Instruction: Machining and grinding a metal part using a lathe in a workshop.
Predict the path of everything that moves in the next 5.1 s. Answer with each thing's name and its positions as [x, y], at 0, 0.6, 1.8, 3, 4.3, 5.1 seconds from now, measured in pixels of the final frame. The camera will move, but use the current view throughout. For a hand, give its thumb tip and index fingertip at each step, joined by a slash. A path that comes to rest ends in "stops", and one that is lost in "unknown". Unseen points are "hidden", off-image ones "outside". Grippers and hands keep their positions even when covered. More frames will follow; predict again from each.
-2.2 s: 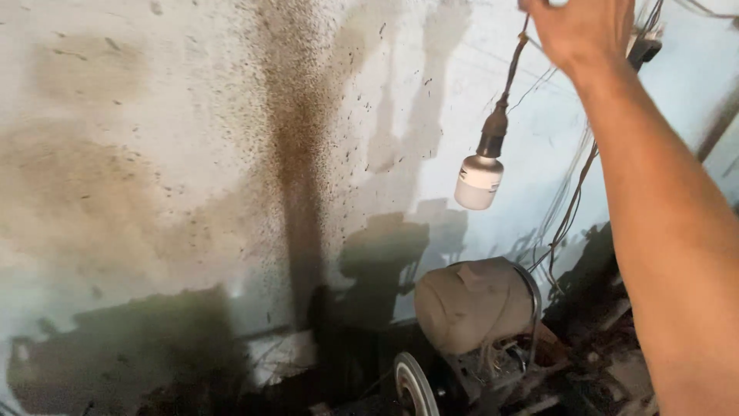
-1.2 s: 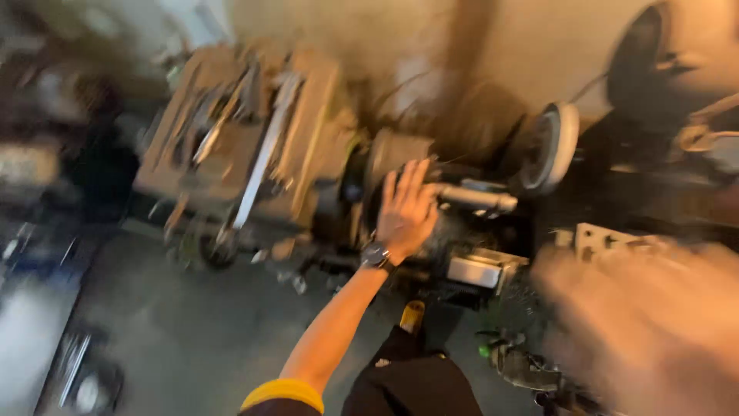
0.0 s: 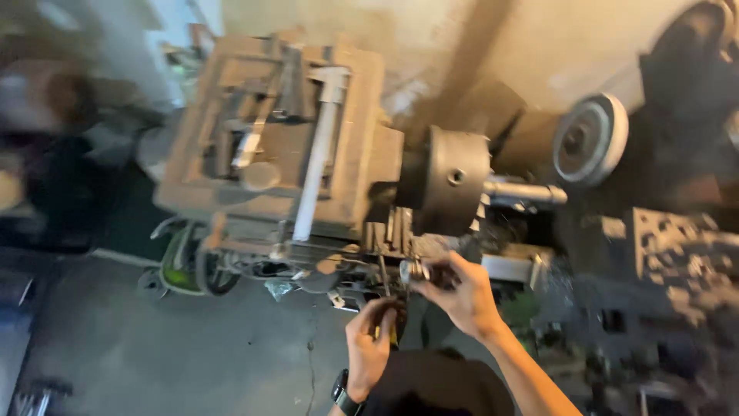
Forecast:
small steel camshaft: [425, 274] [504, 325] [553, 330] [547, 317] [571, 169] [598, 171]
round lathe chuck: [453, 181] [453, 181] [453, 181] [456, 174] [465, 173] [465, 173]
pivoting steel workpiece jig: [522, 193] [522, 193] [522, 193] [563, 180] [539, 188] [568, 188]
left hand: [396, 313]/[399, 304] [492, 320]/[498, 303] [504, 231]/[486, 225] [543, 180]/[538, 167] [529, 177]/[531, 163] [569, 182]/[580, 159]
right hand: [419, 282]/[427, 262] [504, 342]/[514, 327] [561, 336]/[553, 330] [560, 328]/[554, 320] [583, 178]/[593, 155] [601, 177]/[630, 174]

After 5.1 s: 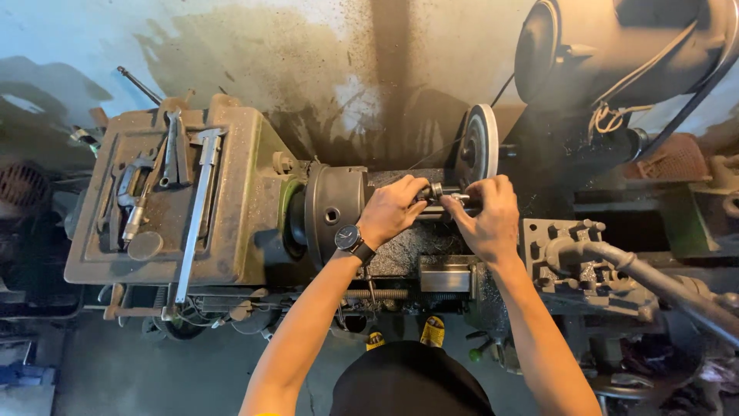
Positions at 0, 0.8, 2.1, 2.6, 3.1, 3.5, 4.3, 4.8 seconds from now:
small steel camshaft: [445, 194] [436, 195] [425, 193] [430, 193] [438, 194] [452, 192] [416, 189] [416, 193]
pivoting steel workpiece jig: [436, 209] [434, 212] [422, 210] [427, 211] [440, 211] [432, 210] [418, 208] [416, 210]
left hand: [424, 207]/[426, 184] [420, 205]/[423, 185] [397, 204]/[396, 191] [399, 203]/[400, 194] [427, 199]/[423, 178] [474, 202]/[450, 202] [394, 201]/[393, 185] [395, 203]/[394, 188]
right hand: [446, 199]/[473, 193] [462, 189]/[456, 198] [466, 178]/[472, 210] [468, 180]/[462, 206] [465, 181]/[462, 206] [466, 178]/[455, 192] [444, 182]/[441, 173] [431, 199]/[432, 182]

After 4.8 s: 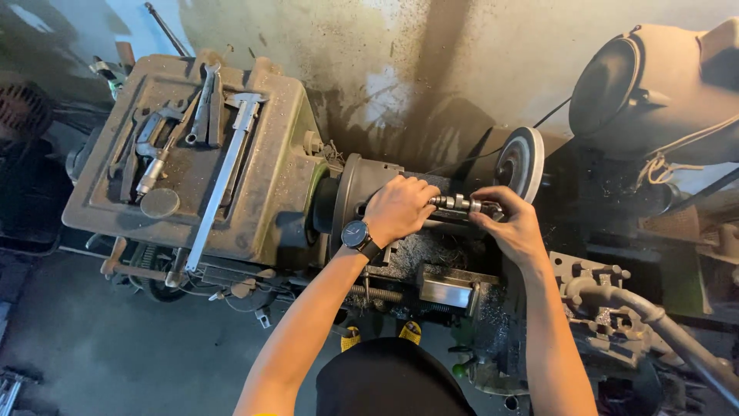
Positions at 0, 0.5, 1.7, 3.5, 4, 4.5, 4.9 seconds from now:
small steel camshaft: [456, 203] [461, 202] [474, 204] [399, 207] [466, 239] [470, 242] [467, 232]
pivoting steel workpiece jig: [450, 220] [453, 221] [465, 222] [413, 220] [477, 240] [483, 236] [477, 234]
lathe carriage with tool post and motor grinder: [589, 220] [589, 220] [589, 220] hidden hidden [501, 247] [478, 228]
left hand: [433, 210]/[435, 194] [436, 210]/[439, 194] [446, 214]/[446, 199] [394, 220]/[404, 213] [436, 237]/[445, 223] [441, 240]/[451, 228] [438, 232]/[444, 222]
right hand: [469, 213]/[474, 195] [474, 216]/[479, 188] [509, 226]/[509, 210] unknown

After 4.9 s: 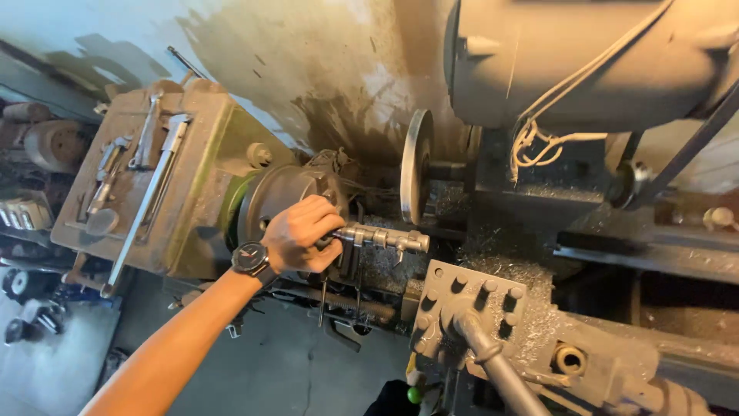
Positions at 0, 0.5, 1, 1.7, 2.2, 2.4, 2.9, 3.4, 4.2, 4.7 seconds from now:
small steel camshaft: [375, 238] [360, 219] [380, 200] [382, 190] [377, 196] [372, 195] [388, 190] [397, 192] [380, 195] [383, 209]
pivoting steel workpiece jig: [390, 240] [353, 243] [363, 235] [366, 224] [363, 229] [360, 229] [372, 224] [382, 226] [371, 231] [375, 240]
lathe carriage with tool post and motor grinder: [514, 231] [501, 201] [508, 205] [507, 208] [497, 215] [504, 211] [501, 212] [517, 213] [480, 244] [480, 244]
left hand: [335, 238]/[336, 225] [321, 225]/[323, 207] [342, 211]/[342, 199] [346, 197]/[342, 191] [339, 200]/[335, 191] [337, 198]/[334, 190] [352, 194]/[350, 183] [357, 197]/[356, 183] [340, 204]/[339, 187] [346, 214]/[347, 196]
right hand: [470, 334]/[459, 314] [484, 313]/[466, 296] [499, 381]/[477, 358] outside outside outside outside outside [315, 382]/[320, 382] [355, 299]/[359, 293]

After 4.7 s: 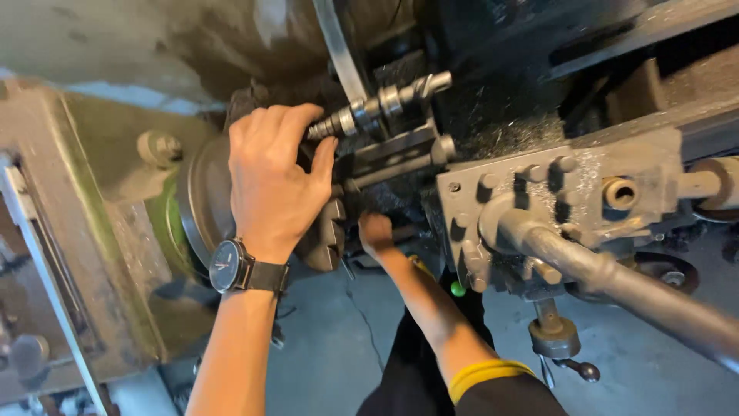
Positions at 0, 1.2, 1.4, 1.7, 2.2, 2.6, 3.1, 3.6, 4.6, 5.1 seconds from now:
small steel camshaft: [379, 105] [368, 106] [365, 105] [362, 106] [370, 106] [371, 94] [374, 88] [361, 96] [405, 95] hidden
pivoting steel workpiece jig: [390, 153] [394, 146] [391, 141] [391, 136] [400, 138] [396, 131] [393, 140] [370, 155] [398, 134] hidden
steel T-handle wrench: hidden [654, 85] [631, 57] [593, 55] [595, 55] outside [654, 229] [643, 305] hidden hidden
small lathe switch lever: hidden hidden hidden hidden hidden hidden hidden hidden [230, 388] [212, 375]
left hand: [333, 141]/[321, 115] [331, 132]/[316, 101] [326, 131]/[310, 98] [327, 129]/[312, 94] [336, 129]/[323, 93] [333, 120]/[322, 91] [343, 129]/[319, 84] [328, 135]/[297, 84] [274, 372]/[259, 379] [228, 374]/[212, 376]
right hand: [364, 224]/[366, 216] [695, 89]/[680, 77] [657, 67]/[647, 55] [620, 62]/[610, 53] [616, 59]/[611, 20] outside [640, 258]/[645, 242] [704, 300]/[694, 272] [460, 85]/[464, 69] unknown

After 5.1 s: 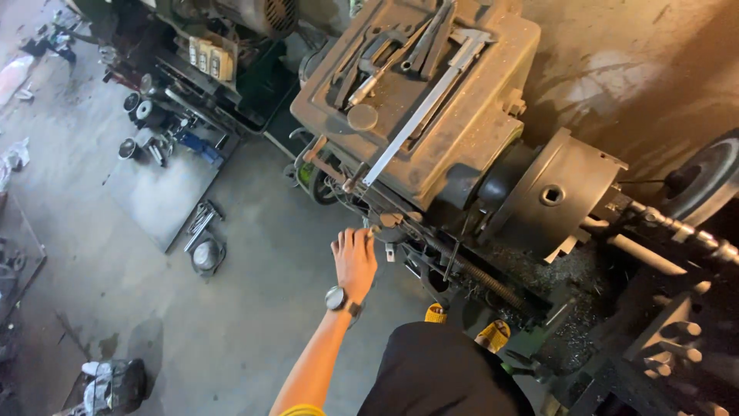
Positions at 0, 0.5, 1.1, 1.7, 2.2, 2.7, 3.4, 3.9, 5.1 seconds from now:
small steel camshaft: hidden hidden [698, 239] [737, 249] [724, 235] [725, 222] [728, 223] [733, 223] [723, 222]
pivoting steel workpiece jig: hidden hidden [662, 248] [702, 266] [678, 254] [670, 250] [672, 247] [687, 248] [678, 246]
small lathe switch lever: [373, 230] [381, 241] [402, 233] hidden hidden hidden hidden hidden hidden
left hand: [372, 239]/[364, 230] [386, 255]/[377, 258] [410, 244]/[398, 251] [671, 243]/[706, 207] [676, 224]/[682, 211] [677, 218]/[681, 201] [684, 213]/[687, 203] [685, 212]/[684, 203] [689, 216]/[691, 207]

